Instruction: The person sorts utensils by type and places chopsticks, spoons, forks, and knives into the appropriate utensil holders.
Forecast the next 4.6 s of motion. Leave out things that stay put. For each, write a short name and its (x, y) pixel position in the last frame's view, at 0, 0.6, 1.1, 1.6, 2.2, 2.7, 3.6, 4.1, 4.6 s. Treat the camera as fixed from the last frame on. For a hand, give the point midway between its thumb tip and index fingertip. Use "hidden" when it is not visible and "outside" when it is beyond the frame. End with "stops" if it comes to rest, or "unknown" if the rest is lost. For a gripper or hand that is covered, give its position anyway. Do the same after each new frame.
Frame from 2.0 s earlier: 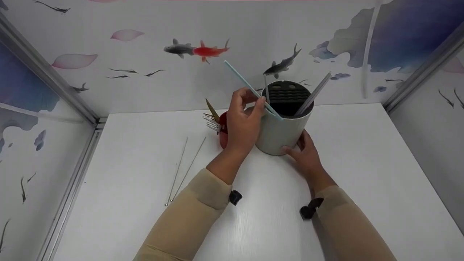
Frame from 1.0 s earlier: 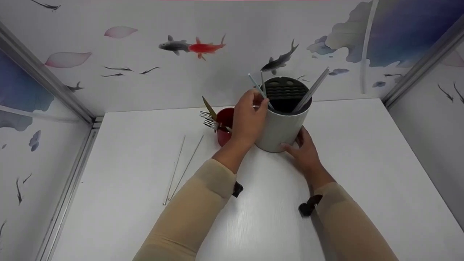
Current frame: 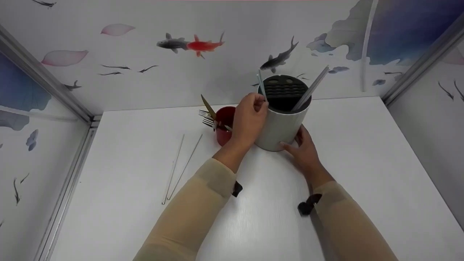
left hand: (270, 103) (269, 110) (257, 121) (248, 133) (233, 151) (230, 173) (228, 178) stops

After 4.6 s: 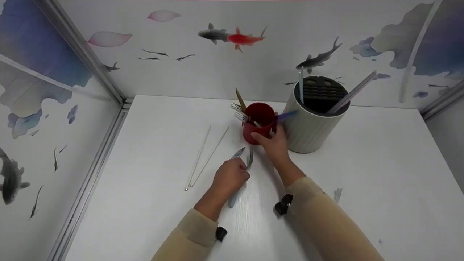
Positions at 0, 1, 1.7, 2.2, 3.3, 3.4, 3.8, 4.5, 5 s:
fork with light blue handle: (242, 178) (252, 155) (257, 116) (256, 110) (251, 121) (251, 121) (249, 121) stops
left hand: (248, 173) (256, 154) (261, 114) (260, 108) (258, 124) (257, 125) (254, 128) (246, 136) (239, 151)

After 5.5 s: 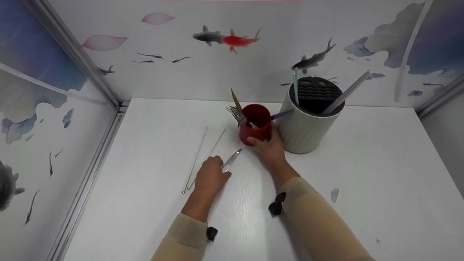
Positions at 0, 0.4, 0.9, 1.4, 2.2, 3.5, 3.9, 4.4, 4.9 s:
knife with black handle: (224, 169) (225, 172) (226, 169) (227, 162) (232, 144) (246, 111) (248, 114) (252, 118) (248, 121)
left hand: (230, 170) (228, 174) (226, 173) (229, 165) (236, 143) (251, 112) (254, 117) (257, 122) (257, 125)

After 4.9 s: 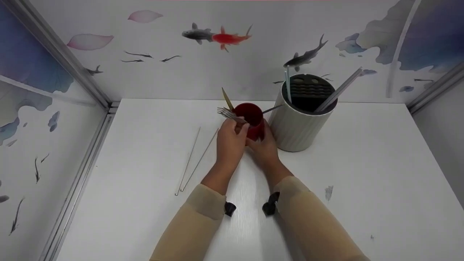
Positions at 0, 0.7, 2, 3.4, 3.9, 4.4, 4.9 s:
white chopstick: (200, 159) (200, 159) (200, 159) (200, 159) (205, 158) (204, 152) (204, 139)
left hand: (249, 124) (242, 128) (225, 140) (208, 157) (207, 158) (206, 153) (209, 139)
right hand: (255, 128) (254, 128) (317, 138) (315, 126) stops

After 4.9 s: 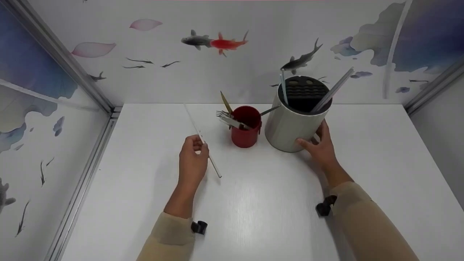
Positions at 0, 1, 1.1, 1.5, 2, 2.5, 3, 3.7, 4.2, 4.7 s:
white chopstick: (203, 141) (252, 86) (258, 81) (273, 69) (283, 84) (285, 90) stops
left hand: (209, 141) (262, 96) (268, 91) (283, 79) (291, 92) (291, 103) (290, 106) (275, 113) (240, 126) (210, 136)

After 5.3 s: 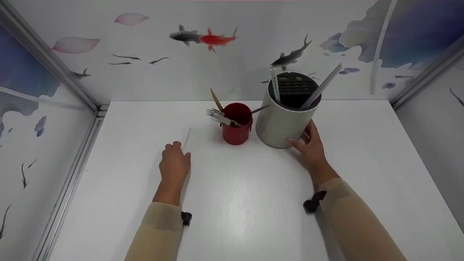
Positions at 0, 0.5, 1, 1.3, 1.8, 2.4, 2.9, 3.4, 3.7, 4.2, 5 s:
white chopstick: (185, 144) (182, 153) (183, 156) (184, 150) (194, 130) (213, 112) (241, 81) (268, 66) (275, 74) (276, 86) (275, 86)
left hand: (188, 149) (186, 154) (186, 156) (186, 147) (197, 131) (215, 113) (245, 86) (272, 71) (280, 80) (281, 97) (277, 102)

